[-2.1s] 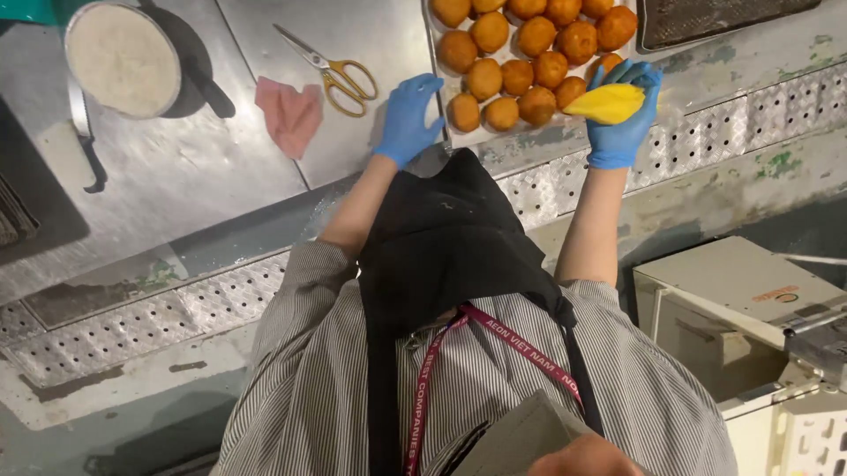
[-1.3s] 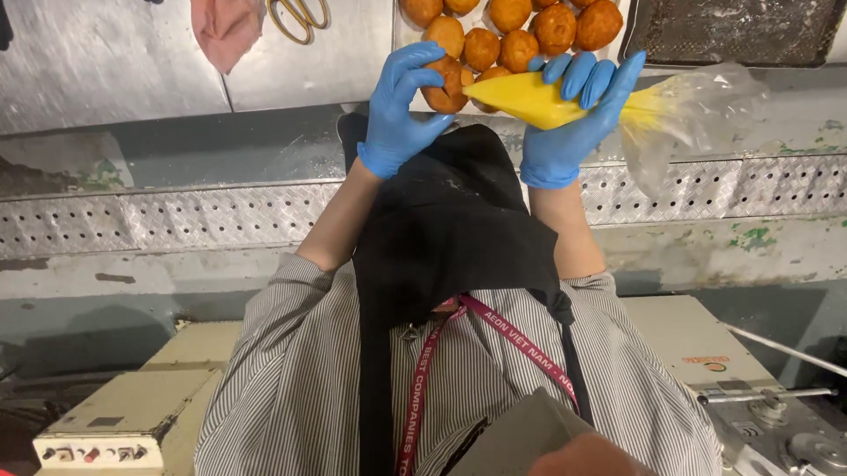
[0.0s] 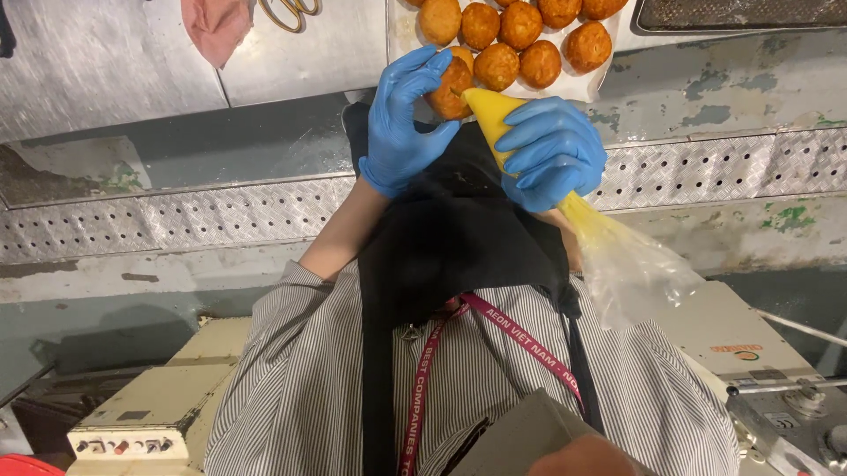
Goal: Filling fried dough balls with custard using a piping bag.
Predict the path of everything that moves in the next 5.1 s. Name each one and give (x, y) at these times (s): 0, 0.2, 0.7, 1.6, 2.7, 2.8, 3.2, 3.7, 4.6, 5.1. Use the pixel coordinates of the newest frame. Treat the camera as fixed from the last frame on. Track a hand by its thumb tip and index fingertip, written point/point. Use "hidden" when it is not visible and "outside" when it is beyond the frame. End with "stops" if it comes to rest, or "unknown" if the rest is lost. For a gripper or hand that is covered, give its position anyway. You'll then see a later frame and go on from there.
piping bag of yellow custard: (537, 161) (533, 164) (530, 168) (535, 165) (590, 93) (589, 94) (578, 115) (586, 111) (548, 176) (546, 167)
fried dough ball: (451, 89) (451, 89) (450, 90) (454, 92) (421, 69) stops
fried dough ball: (459, 58) (459, 58) (459, 58) (459, 58) (456, 71) (454, 70) (457, 73) (444, 63) (453, 91) (462, 96)
left hand: (462, 109)/(436, 80) (469, 111)/(441, 79) (466, 112)/(443, 67) (463, 113)/(450, 76) (457, 89)/(465, 41) (449, 81)/(462, 42) (475, 100)/(447, 36) (457, 96)/(434, 26) (449, 103)/(443, 103) (461, 112)/(457, 118)
right hand: (568, 154)/(522, 165) (549, 161)/(532, 183) (545, 176)/(524, 185) (526, 128)/(528, 173) (648, 63)/(626, 85) (658, 64)/(626, 97) (665, 86)/(612, 122) (688, 89)/(628, 125) (608, 185)/(544, 202) (583, 141)/(522, 165)

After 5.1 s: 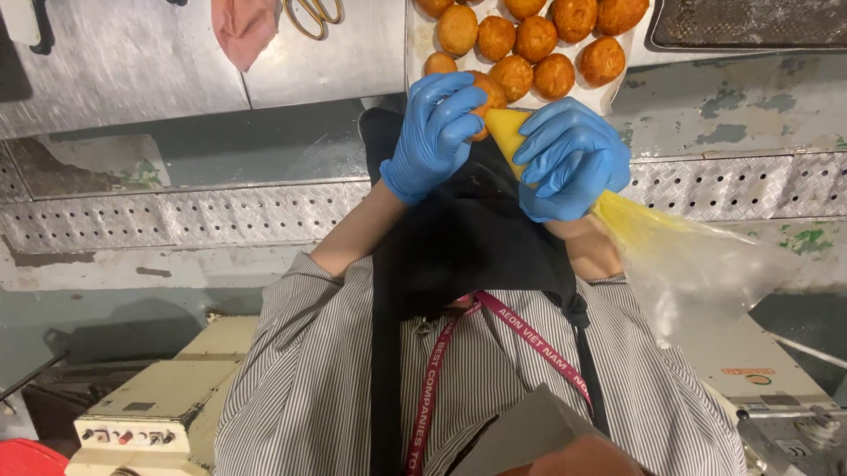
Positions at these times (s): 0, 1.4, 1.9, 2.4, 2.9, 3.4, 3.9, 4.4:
piping bag of yellow custard: (562, 172) (658, 113) (655, 151) (618, 183) (600, 204) (603, 206) (631, 122) (659, 130)
fried dough ball: (511, 77) (513, 82) (518, 88) (517, 99) (517, 111) (523, 117) (521, 90) (506, 92)
left hand: (480, 118)/(476, 123) (497, 87)/(528, 54) (532, 117)/(527, 67) (530, 133)/(506, 110) (514, 130)/(509, 125) (520, 134)/(520, 135) (538, 116)/(508, 79) (507, 97)/(527, 73)
right hand: (601, 145)/(539, 170) (724, 100)/(695, 104) (779, 140)/(703, 160) (720, 215)/(630, 205) (682, 227)/(588, 205) (665, 193)/(589, 203) (726, 114)/(666, 118) (704, 130)/(698, 123)

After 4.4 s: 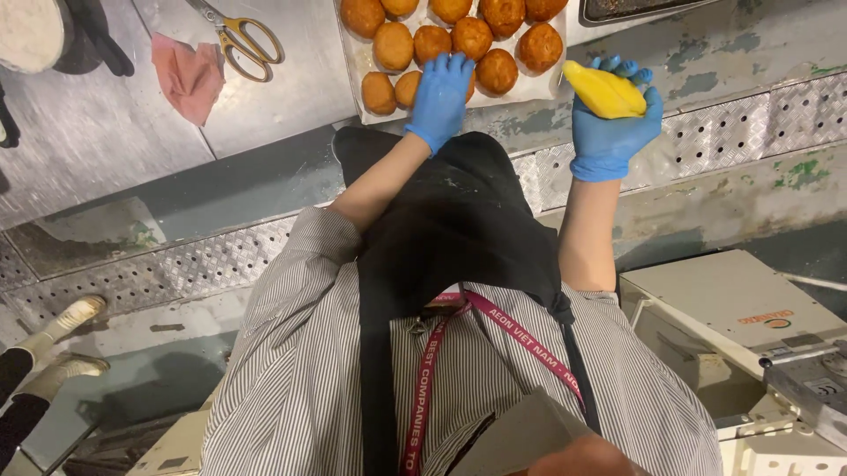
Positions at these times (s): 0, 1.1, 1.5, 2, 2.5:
piping bag of yellow custard: (607, 93) (590, 127) (575, 141) (593, 104) (656, 111)
left hand: (459, 89)/(472, 62) (491, 105)/(477, 84) (496, 113)/(492, 105) (506, 110)/(484, 79) (509, 76)/(522, 56)
right hand: (651, 84)/(643, 79) (690, 114)/(611, 138) (654, 115)/(581, 157) (700, 94)/(626, 117) (714, 124)/(699, 113)

